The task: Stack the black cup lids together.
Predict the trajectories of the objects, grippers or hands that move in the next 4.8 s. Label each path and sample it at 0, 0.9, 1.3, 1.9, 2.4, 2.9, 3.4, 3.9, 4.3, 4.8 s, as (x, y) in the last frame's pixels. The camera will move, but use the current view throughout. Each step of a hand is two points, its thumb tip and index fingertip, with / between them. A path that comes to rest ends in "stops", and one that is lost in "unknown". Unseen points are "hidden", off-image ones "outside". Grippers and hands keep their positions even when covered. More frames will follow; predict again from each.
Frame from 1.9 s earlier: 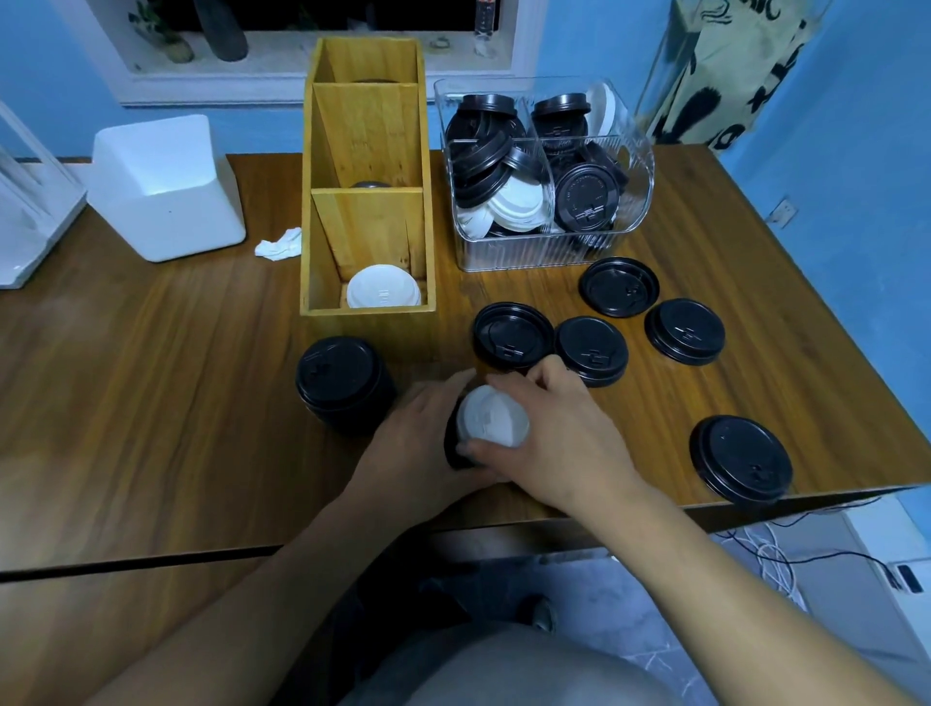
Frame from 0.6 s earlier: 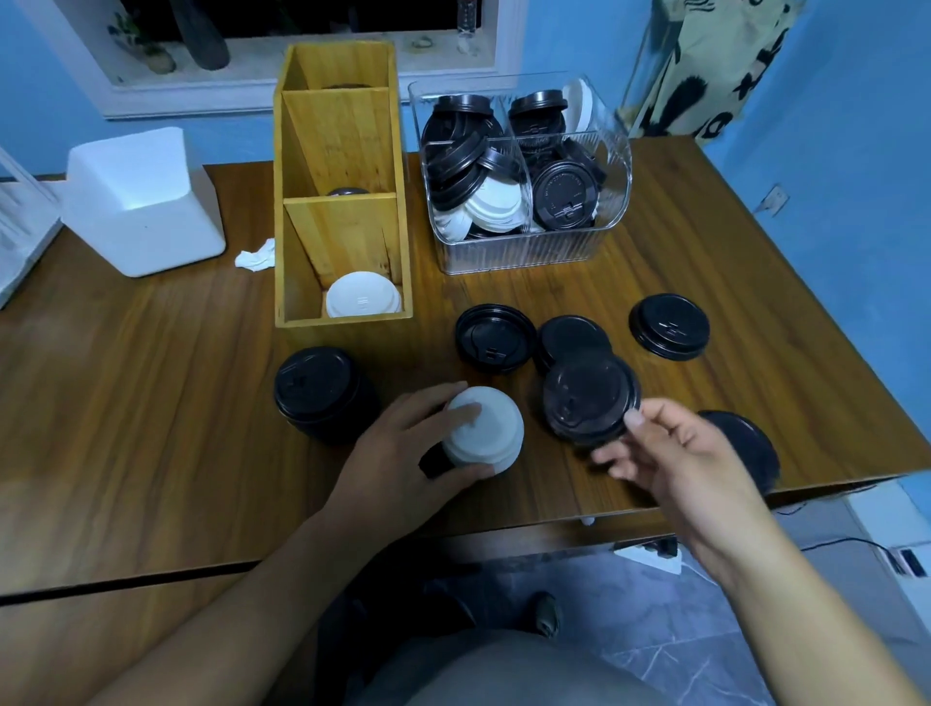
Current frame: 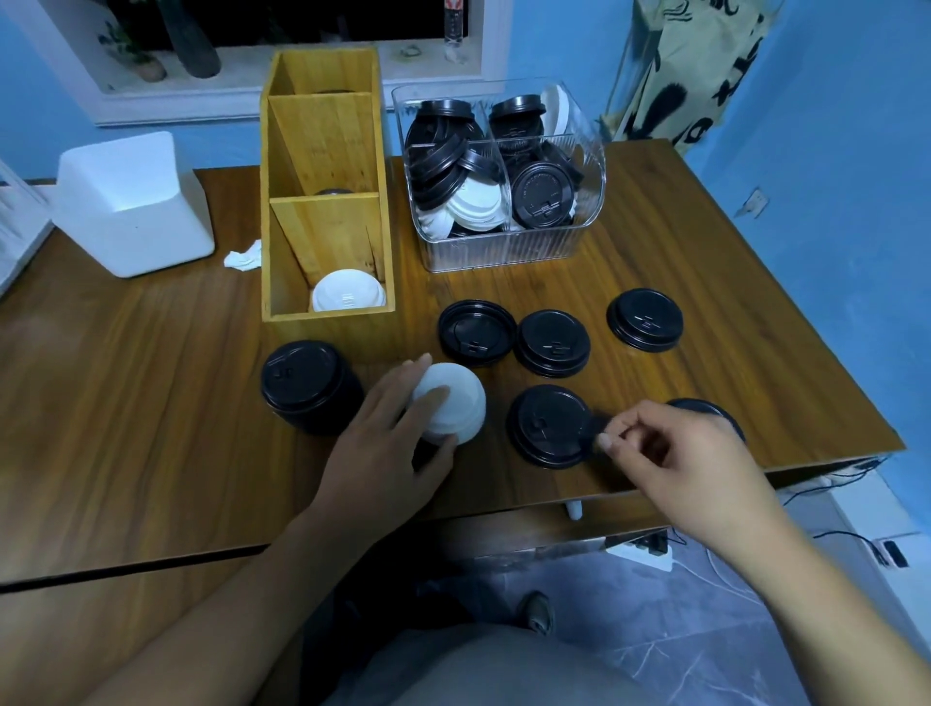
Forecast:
black cup lid: (551, 425) (574, 420) (575, 427) hidden hidden hidden hidden hidden hidden hidden
black cup lid: (707, 418) (673, 417) (661, 411) (578, 428) (574, 422) (576, 424) hidden hidden hidden hidden
black cup lid: (553, 341) (553, 341) (553, 341) (553, 341) (558, 339) (600, 355) (564, 421) stops
black cup lid: (477, 330) (477, 330) (477, 330) (477, 330) (477, 330) (477, 330) (477, 330) (477, 330) (496, 312) (547, 301)
left hand: (449, 437)/(439, 396) (575, 466)/(544, 388) (589, 473)/(548, 377) (591, 476)/(548, 382) (587, 463)/(538, 374) (592, 458)/(537, 371) (595, 468)/(538, 379) (600, 459)/(541, 381) stops
right hand: (600, 439)/(608, 441) (656, 450)/(664, 367) (638, 444)/(641, 363) (564, 464)/(555, 382) (581, 358)/(546, 301) (595, 385)/(594, 309) (563, 445)/(549, 364) (538, 357)/(523, 335) (519, 304)/(519, 309) (545, 250)/(527, 262)

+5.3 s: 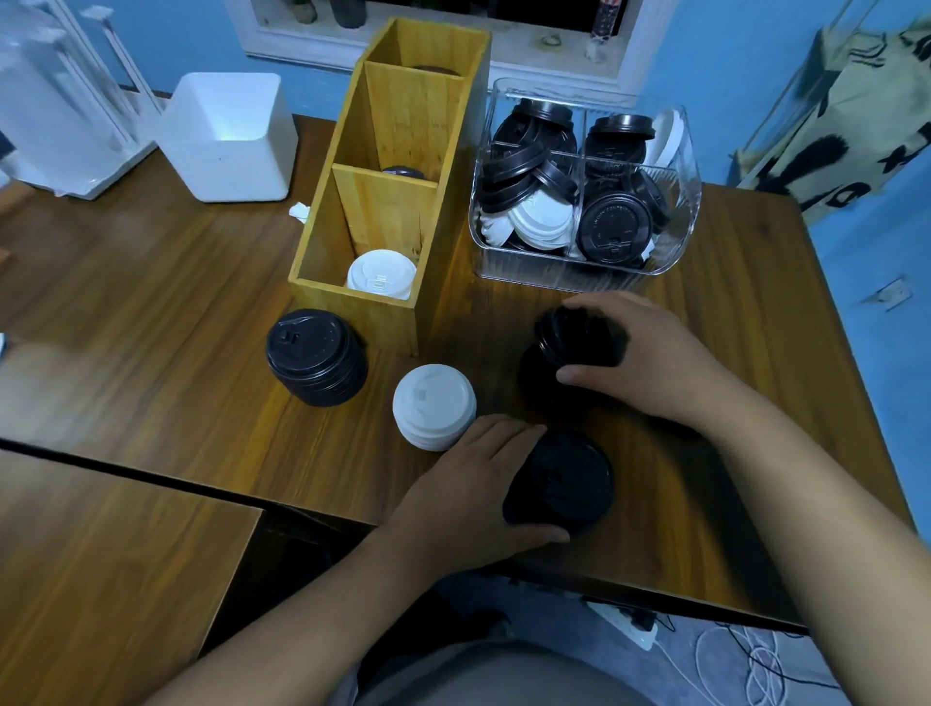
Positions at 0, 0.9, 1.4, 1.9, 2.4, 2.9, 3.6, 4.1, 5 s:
black cup lid: (579, 344) (554, 478) (560, 477) (564, 474) (567, 476) hidden hidden hidden hidden
black cup lid: (550, 387) (550, 387) (550, 387) (586, 378) (569, 373) (570, 476) (577, 476) (579, 479) hidden
black cup lid: (715, 408) (715, 408) (715, 408) (715, 408) (715, 408) (715, 408) (702, 409) (678, 431) (568, 469)
left hand: (571, 533)/(542, 422) (569, 534)/(538, 417) (575, 528)/(541, 418) (574, 527)/(541, 417) (575, 530)/(540, 420) (570, 532)/(533, 398) (575, 529)/(544, 423) (576, 528)/(544, 422) (565, 532)/(541, 412)
right hand: (559, 377)/(563, 305) (551, 504)/(534, 429) (584, 413)/(565, 384) (569, 322)/(544, 334) (538, 395)/(553, 324) (543, 507)/(548, 415) (673, 429)/(675, 353) (645, 446)/(663, 377) (535, 498)/(553, 410)

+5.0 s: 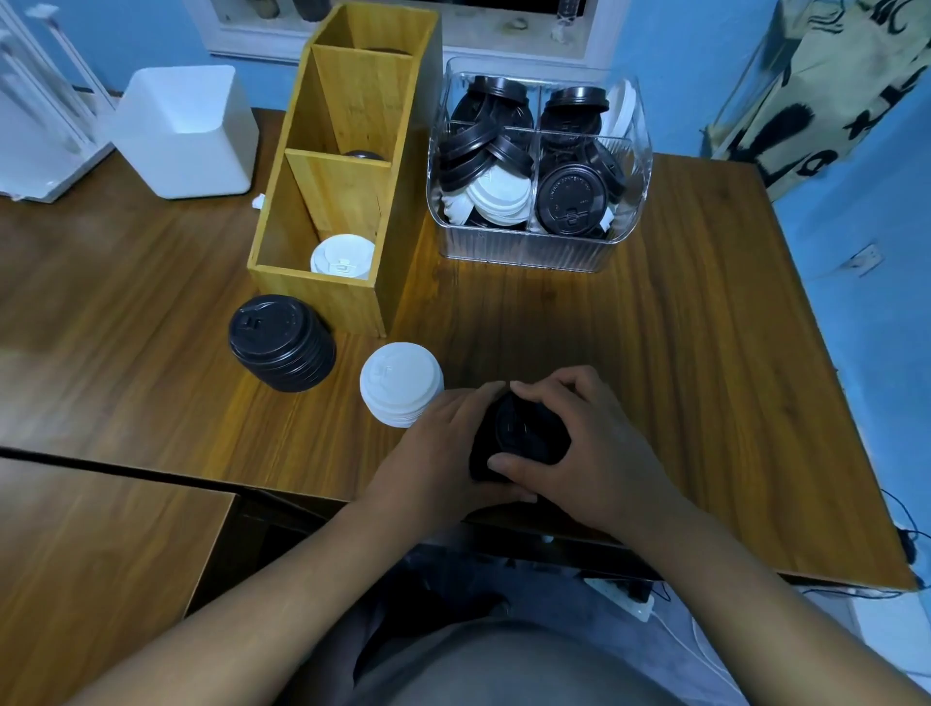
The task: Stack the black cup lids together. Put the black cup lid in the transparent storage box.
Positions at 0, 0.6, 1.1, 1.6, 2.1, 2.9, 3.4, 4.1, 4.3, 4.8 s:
stack of white cup lids: (402, 383) (402, 383) (500, 348) (561, 305) (561, 305) (561, 305) (644, 301) (672, 301) stops
stack of black cup lids: (281, 342) (281, 342) (281, 342) (281, 342) (312, 343) (505, 289) (571, 292) (600, 293) stops
black cup lid: (524, 429) (561, 404) (631, 342) (643, 316) (640, 316) (658, 317) (723, 314) (755, 309) stops
black cup lid: (470, 140) (470, 140) (470, 140) (470, 140) (470, 140) (470, 140) (470, 140) (490, 147) (497, 150) (515, 156)
left hand: (533, 495)/(506, 383) (485, 454)/(483, 395) (484, 393)/(492, 344) (500, 387)/(505, 321) (349, 389)/(335, 335) (507, 345)/(528, 284) (571, 352)/(596, 285) (502, 145)/(464, 107) (504, 133)/(457, 130) (531, 212)/(499, 153)
right hand: (498, 463)/(516, 378) (525, 446)/(558, 356) (602, 385)/(629, 317) (628, 392)/(666, 324) (620, 417)/(632, 368) (634, 398)/(672, 331) (694, 368)/(729, 316) (641, 374)/(653, 328) stops

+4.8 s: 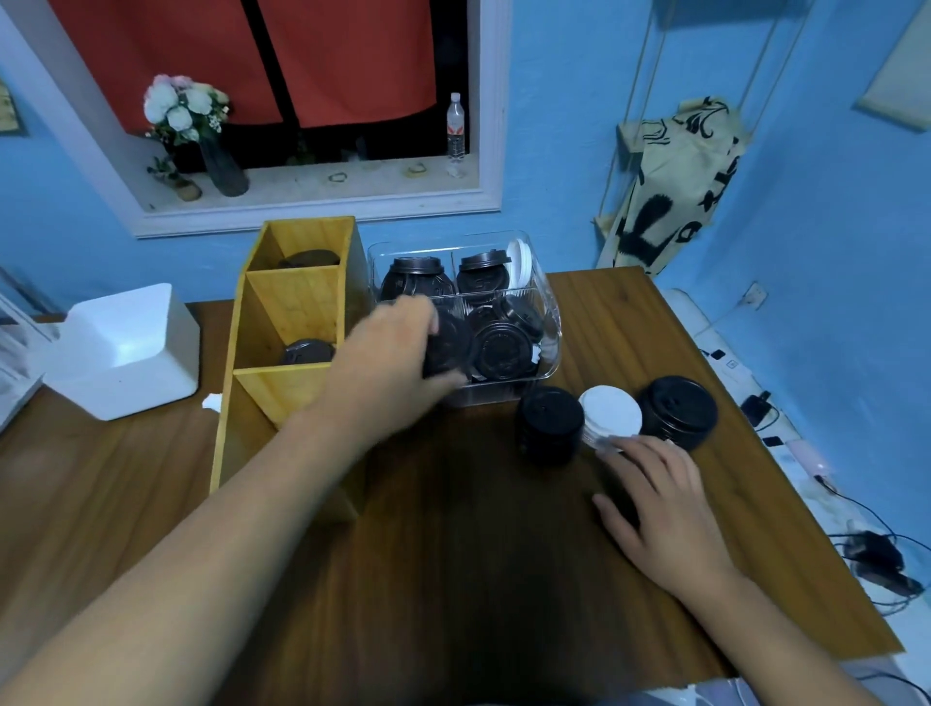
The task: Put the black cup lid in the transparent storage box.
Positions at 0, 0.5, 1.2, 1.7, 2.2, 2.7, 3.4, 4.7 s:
black cup lid: (444, 344) (460, 522) (453, 492) (449, 490) (455, 492) (457, 494) hidden hidden
black cup lid: (439, 322) (439, 322) (439, 322) (458, 328) (528, 521) (517, 514) (464, 500) (461, 497)
black cup lid: (402, 344) (402, 344) (402, 344) (402, 344) (402, 344) (402, 344) (402, 344) (457, 378)
left hand: (468, 388)/(429, 347) (460, 565)/(446, 465) (461, 521)/(442, 444) (458, 516)/(440, 441) (455, 522)/(442, 442) (458, 526)/(446, 445) (452, 529)/(451, 452) (463, 525)/(448, 452)
right hand: (601, 497)/(603, 455) (520, 530)/(517, 514) (470, 435)/(469, 418) (433, 338)/(447, 311) (500, 552)/(527, 511) (493, 540)/(517, 478) (429, 513)/(455, 467) (466, 392)/(490, 364)

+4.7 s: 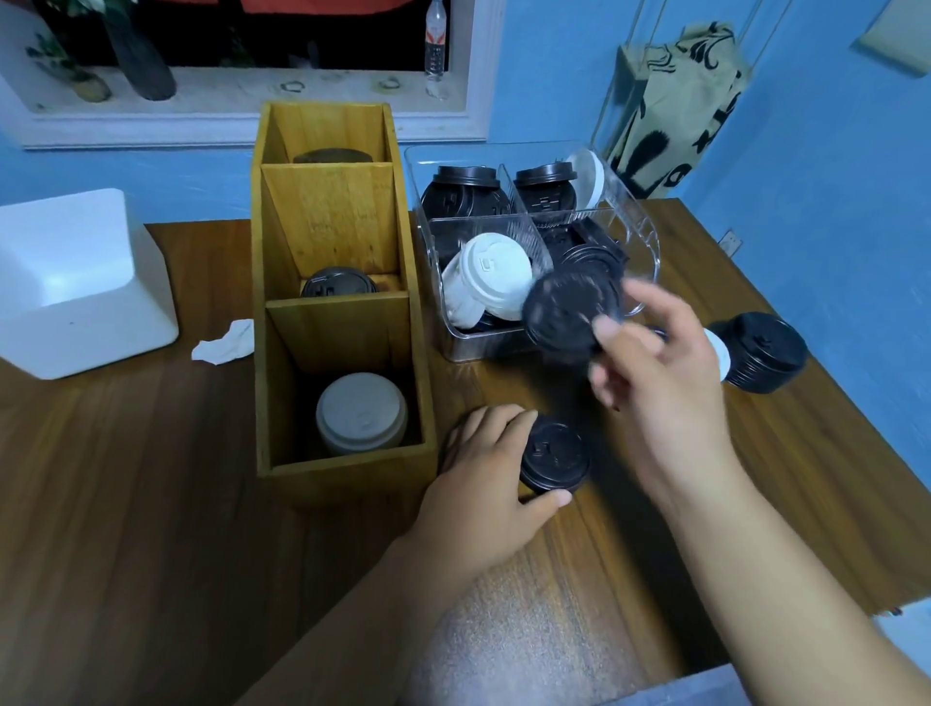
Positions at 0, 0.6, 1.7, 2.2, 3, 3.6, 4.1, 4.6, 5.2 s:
black cup lid: (570, 311) (633, 464) (559, 452) (555, 454) (553, 452) (555, 454) hidden hidden hidden
black cup lid: (589, 268) (589, 268) (589, 268) (589, 278) (637, 455) (640, 455) (562, 453) (562, 453) (568, 440)
right hand: (598, 326)/(621, 292) (648, 484)/(672, 441) (532, 474)/(547, 409) (588, 279)/(621, 229) (669, 460)/(655, 489) (612, 478)/(638, 423) (548, 466)/(547, 423) (549, 470)/(553, 417) (561, 469)/(563, 414)

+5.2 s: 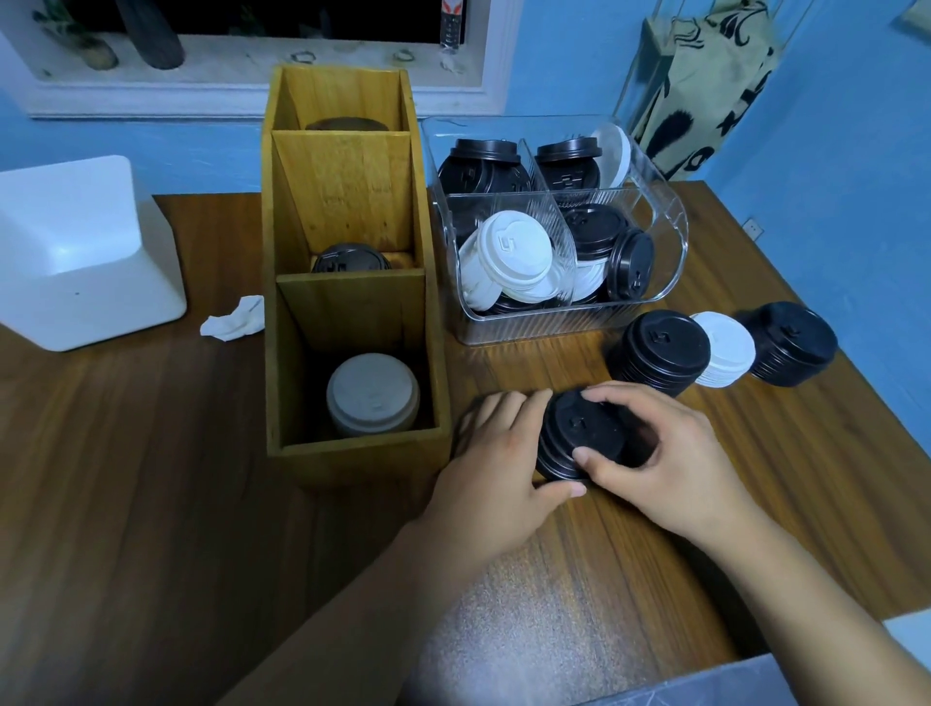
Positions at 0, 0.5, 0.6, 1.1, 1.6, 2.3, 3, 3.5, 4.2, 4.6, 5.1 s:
black cup lid: (585, 428) (574, 441) (572, 443) (571, 443) (570, 443) (569, 443) hidden hidden hidden hidden hidden
black cup lid: (631, 265) (631, 265) (631, 265) (631, 265) (652, 247) (669, 495) (580, 440) (571, 444) (571, 440) stops
black cup lid nested on a white lid: (594, 230) (594, 230) (594, 230) (594, 230) (594, 230) (594, 230) (594, 230) (594, 230) (592, 224) (616, 219) (653, 472)
left hand: (587, 481)/(552, 387) (588, 489)/(553, 395) (589, 490)/(553, 396) (594, 484)/(553, 394) (597, 483)/(553, 388) (593, 483)/(553, 389) (587, 482)/(541, 371) (592, 492)/(555, 396) (596, 481)/(552, 385) stops
right hand: (577, 458)/(580, 401) (558, 455)/(559, 408) (560, 457)/(556, 408) (607, 340)/(599, 309) (623, 272)/(654, 193) (675, 486)/(674, 432) (557, 475)/(562, 406) (548, 461)/(547, 408) (580, 237)/(598, 198) (596, 243)/(629, 193) (663, 528)/(662, 453)

